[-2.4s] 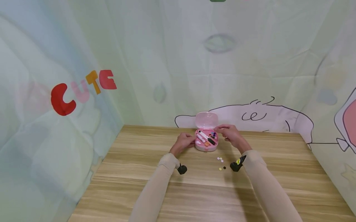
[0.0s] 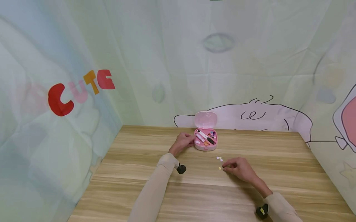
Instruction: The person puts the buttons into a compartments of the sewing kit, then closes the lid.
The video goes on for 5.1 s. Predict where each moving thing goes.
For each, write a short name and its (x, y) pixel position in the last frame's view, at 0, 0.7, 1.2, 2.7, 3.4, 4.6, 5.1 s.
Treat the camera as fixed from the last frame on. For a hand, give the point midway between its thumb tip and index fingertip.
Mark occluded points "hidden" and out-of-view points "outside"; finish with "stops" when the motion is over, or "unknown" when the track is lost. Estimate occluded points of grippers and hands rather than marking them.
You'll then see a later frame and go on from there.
right hand: (215, 167) (217, 167) (218, 158) (208, 131) (208, 132) (215, 156) (214, 158)

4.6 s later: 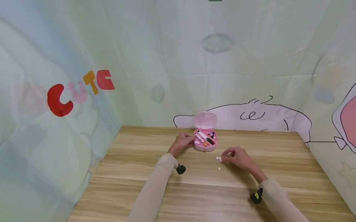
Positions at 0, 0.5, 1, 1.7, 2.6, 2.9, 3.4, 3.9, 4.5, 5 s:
pale pink button: (220, 160) (220, 160) (220, 160) (223, 154) hidden hidden hidden hidden hidden hidden
right hand: (215, 157) (213, 158) (213, 158) (216, 153) (208, 129) (207, 128) (207, 128) (210, 132) (213, 144) (212, 156)

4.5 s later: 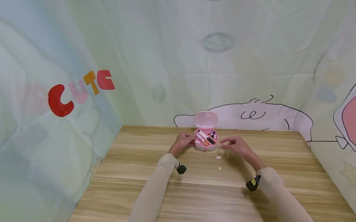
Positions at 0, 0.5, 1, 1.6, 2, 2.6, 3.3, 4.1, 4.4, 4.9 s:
pale pink button: (220, 157) (220, 157) (220, 158) (220, 157) (222, 152) (219, 136) hidden hidden hidden hidden
right hand: (213, 144) (212, 156) (213, 158) (214, 157) (214, 151) (211, 135) (209, 129) (210, 132) (211, 137) (213, 152)

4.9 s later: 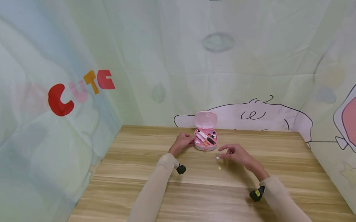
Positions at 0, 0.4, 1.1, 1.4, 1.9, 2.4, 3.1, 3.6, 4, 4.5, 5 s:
right hand: (212, 152) (213, 163) (212, 167) stops

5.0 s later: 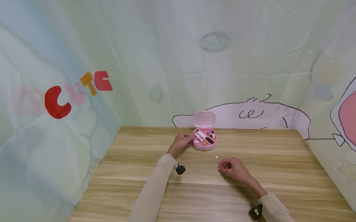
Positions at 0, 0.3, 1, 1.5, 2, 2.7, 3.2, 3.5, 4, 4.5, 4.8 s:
yellow button: (219, 169) (218, 169) (218, 149) hidden hidden hidden hidden hidden hidden hidden hidden
right hand: (211, 168) (211, 168) (211, 149) (208, 133) (207, 129) (209, 135) (211, 148) (210, 156) (209, 156) stops

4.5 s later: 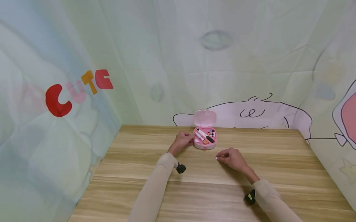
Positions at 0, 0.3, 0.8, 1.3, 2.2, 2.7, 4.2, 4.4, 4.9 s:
white button: (216, 158) (216, 159) (217, 159) (218, 143) hidden hidden hidden hidden hidden
right hand: (209, 157) (209, 158) (211, 157) (211, 142) (205, 124) (209, 121) (208, 120) (207, 125) (206, 134)

